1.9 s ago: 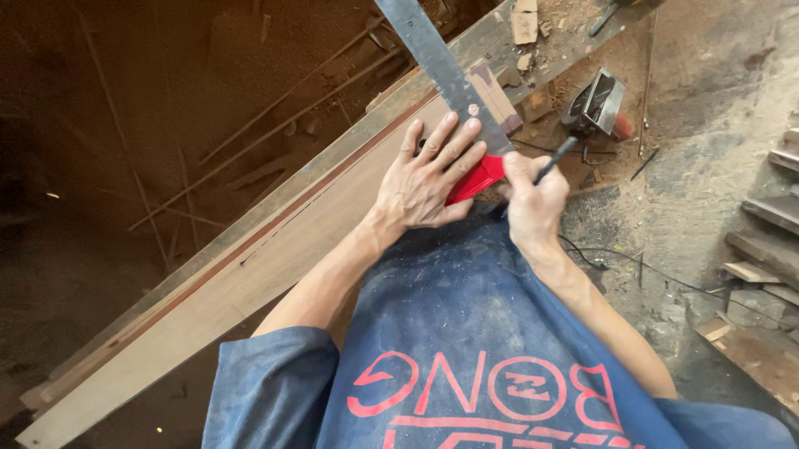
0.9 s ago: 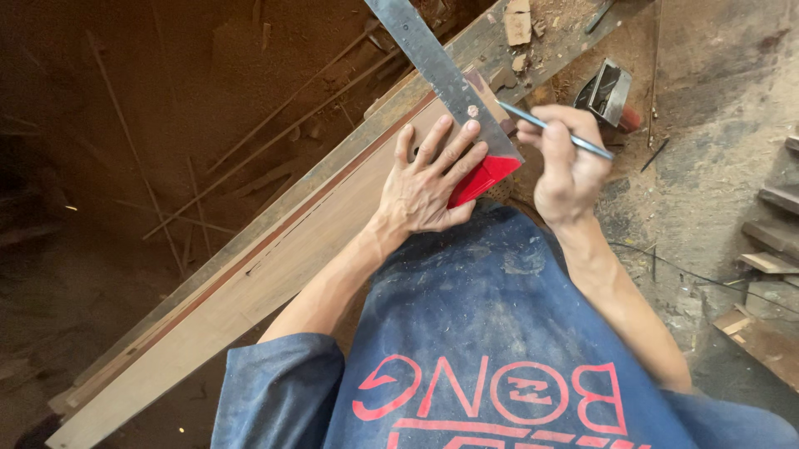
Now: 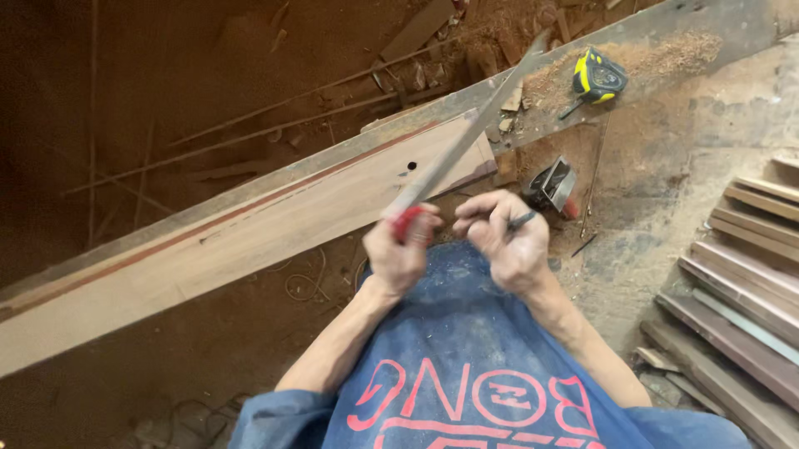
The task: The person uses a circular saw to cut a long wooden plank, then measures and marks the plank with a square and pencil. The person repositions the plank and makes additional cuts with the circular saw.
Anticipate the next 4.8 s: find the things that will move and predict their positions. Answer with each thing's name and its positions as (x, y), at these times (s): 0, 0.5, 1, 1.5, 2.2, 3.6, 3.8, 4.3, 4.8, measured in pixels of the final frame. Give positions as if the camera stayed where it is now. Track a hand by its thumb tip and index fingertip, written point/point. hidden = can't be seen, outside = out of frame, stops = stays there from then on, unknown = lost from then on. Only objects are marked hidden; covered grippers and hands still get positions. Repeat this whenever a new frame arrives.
metal try square with red handle: (452, 155) (419, 185) (422, 185) (420, 184) (422, 186) (461, 168) (461, 167) (460, 163) (459, 158)
dark pencil: (517, 222) (564, 183) (570, 153) (527, 129) (526, 129) (550, 196) (543, 196) (526, 188) (512, 167)
left hand: (425, 218)/(425, 204) (374, 212)/(376, 221) (376, 215)/(377, 220) (376, 214)/(376, 220) (376, 215)/(376, 221) (430, 139)/(427, 126) (430, 139)/(427, 127) (430, 137)/(426, 126) (433, 140)/(432, 123)
right hand: (477, 227)/(493, 237) (592, 161)/(566, 179) (533, 142)/(547, 136) (487, 143)/(486, 135) (484, 147)/(483, 139) (533, 178)/(530, 171) (530, 179)/(522, 173) (514, 172)/(509, 168) (500, 155)/(499, 148)

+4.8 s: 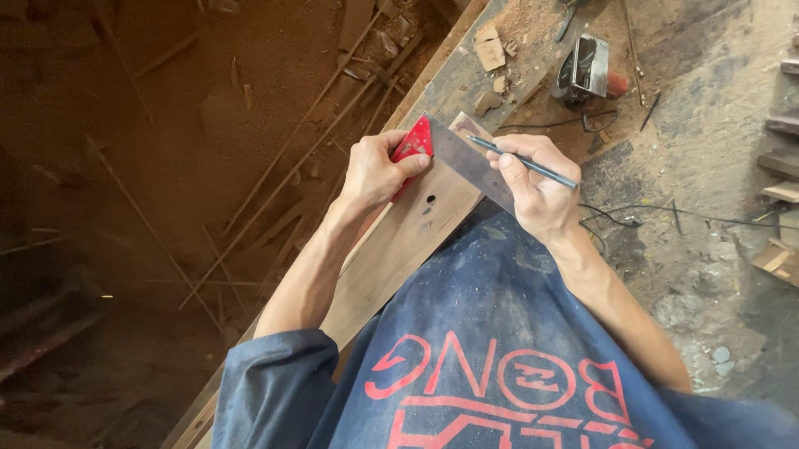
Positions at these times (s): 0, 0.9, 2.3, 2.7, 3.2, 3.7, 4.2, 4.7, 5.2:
metal try square with red handle: (464, 162) (468, 163) (271, 321) (360, 378) outside outside outside outside outside
dark pencil: (523, 161) (512, 148) (378, 262) (378, 293) outside outside outside outside outside
long pale wooden plank: (365, 284) (365, 284) (286, 356) (286, 329) (207, 445) stops
left hand: (429, 161)/(420, 140) (429, 162)/(416, 142) (313, 378)/(306, 376) (401, 415)/(400, 411) outside outside outside outside outside
right hand: (505, 157)/(500, 146) (493, 148)/(492, 137) (424, 254)/(372, 236) (393, 309)/(370, 286) outside outside outside outside outside

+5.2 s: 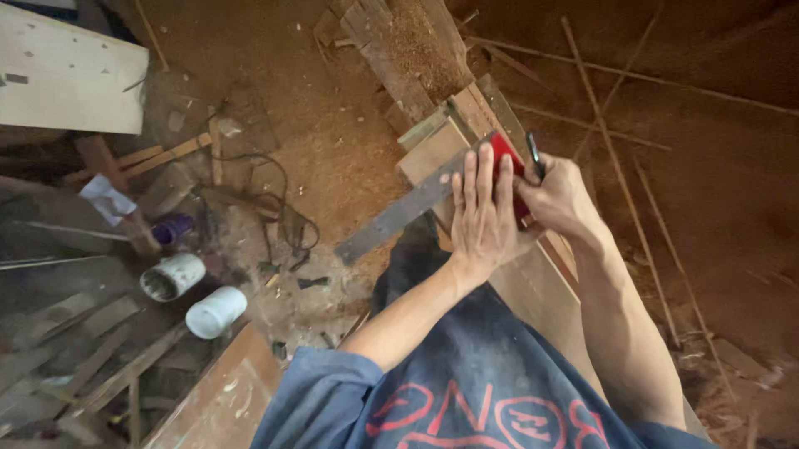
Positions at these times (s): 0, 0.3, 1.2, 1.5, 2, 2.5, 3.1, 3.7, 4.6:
metal try square with red handle: (431, 193) (430, 189) (421, 177) (418, 176) (414, 191) (424, 184) (426, 162) (499, 123) (413, 120)
dark pencil: (536, 157) (527, 168) (529, 153) (532, 147) (445, 130) (482, 96) (569, 103) (538, 228) (476, 203)
left hand: (544, 228)/(502, 157) (533, 210)/(502, 154) (524, 195)/(487, 138) (536, 190)/(486, 135) (541, 199)/(513, 148) (546, 187)/(506, 145) (526, 197)/(487, 153) (445, 139)/(426, 146) (425, 111)/(375, 93)
right hand: (515, 179)/(541, 187) (507, 180)/(538, 190) (505, 166)/(530, 173) (508, 162)/(528, 164) (431, 140)/(432, 134) (460, 109)/(461, 107) (520, 138)/(548, 132) (490, 213)/(520, 236) (458, 193)/(473, 211)

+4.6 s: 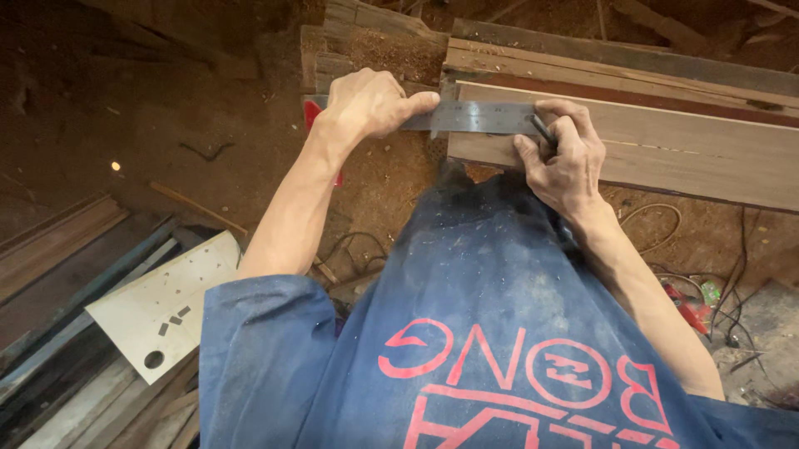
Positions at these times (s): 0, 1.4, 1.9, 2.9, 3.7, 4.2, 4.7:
metal try square with red handle: (431, 117) (390, 110) (389, 109) (370, 113) (484, 138) (481, 146) (480, 146)
dark pencil: (544, 132) (550, 115) (541, 104) (547, 78) outside (516, 14) (520, 6)
left hand: (434, 101)/(386, 125) (451, 101)/(452, 102) (450, 103)/(452, 98) (269, 39)/(277, 50) (608, 105)/(541, 100) (611, 67)/(510, 76) (604, 63)/(512, 75)
right hand: (520, 137)/(548, 140) (498, 112)/(499, 98) (489, 106)/(492, 96) (503, 131)/(509, 102) (535, 49)/(563, 36) (526, 59)/(559, 44) (531, 62)/(556, 39)

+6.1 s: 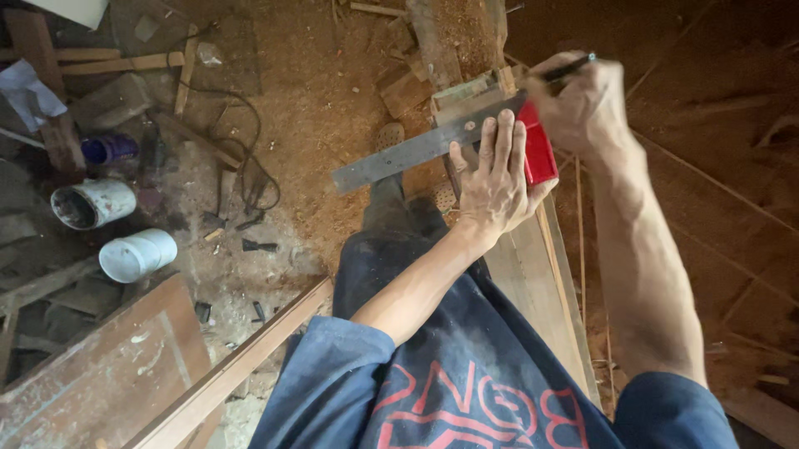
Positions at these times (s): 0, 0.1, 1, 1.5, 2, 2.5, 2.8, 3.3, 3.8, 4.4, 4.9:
metal try square with red handle: (444, 140) (444, 141) (648, 121) (641, 377) outside outside outside outside outside outside outside
dark pencil: (559, 72) (570, 71) (694, 233) (538, 420) outside outside outside outside outside outside outside
long pale wooden plank: (539, 306) (539, 306) (601, 379) (557, 372) (557, 372) (557, 372) (557, 372) (557, 372) (557, 372) (557, 372) (556, 416)
left hand: (555, 180)/(517, 125) (553, 181)/(514, 124) (539, 255)/(566, 232) (517, 378)/(541, 390) outside outside outside outside outside outside outside
right hand: (523, 79)/(521, 79) (536, 73)/(531, 72) (631, 206)/(650, 229) (538, 387)/(530, 400) outside outside outside outside outside outside outside

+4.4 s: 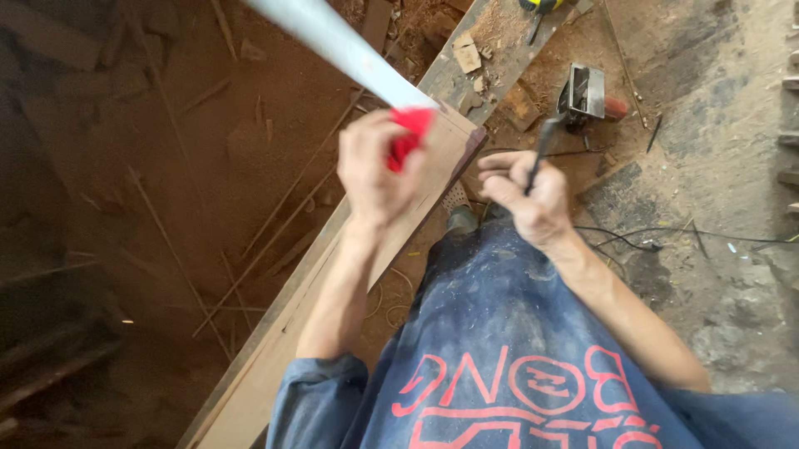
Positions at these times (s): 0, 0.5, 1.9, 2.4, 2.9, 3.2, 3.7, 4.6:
metal try square with red handle: (362, 65) (451, 123) (424, 117) (421, 116) (421, 115) (420, 115) (423, 114) outside
dark pencil: (541, 155) (537, 157) (526, 156) (526, 157) (528, 152) (527, 119) (543, 150) outside
long pale wooden plank: (281, 352) (295, 346) (304, 290) stops
left hand: (412, 145)/(397, 133) (438, 186)/(409, 141) (465, 216)/(461, 151) (466, 215)/(461, 152) (468, 214)/(460, 151) (465, 215)/(460, 153) (464, 212)/(461, 150) (524, 197)/(520, 157)
right hand: (498, 179)/(521, 190) (491, 182)/(524, 192) (480, 170)/(509, 190) (480, 171)/(508, 190) (497, 158)/(512, 175) (506, 112)/(504, 109) (519, 145)/(518, 142) outside

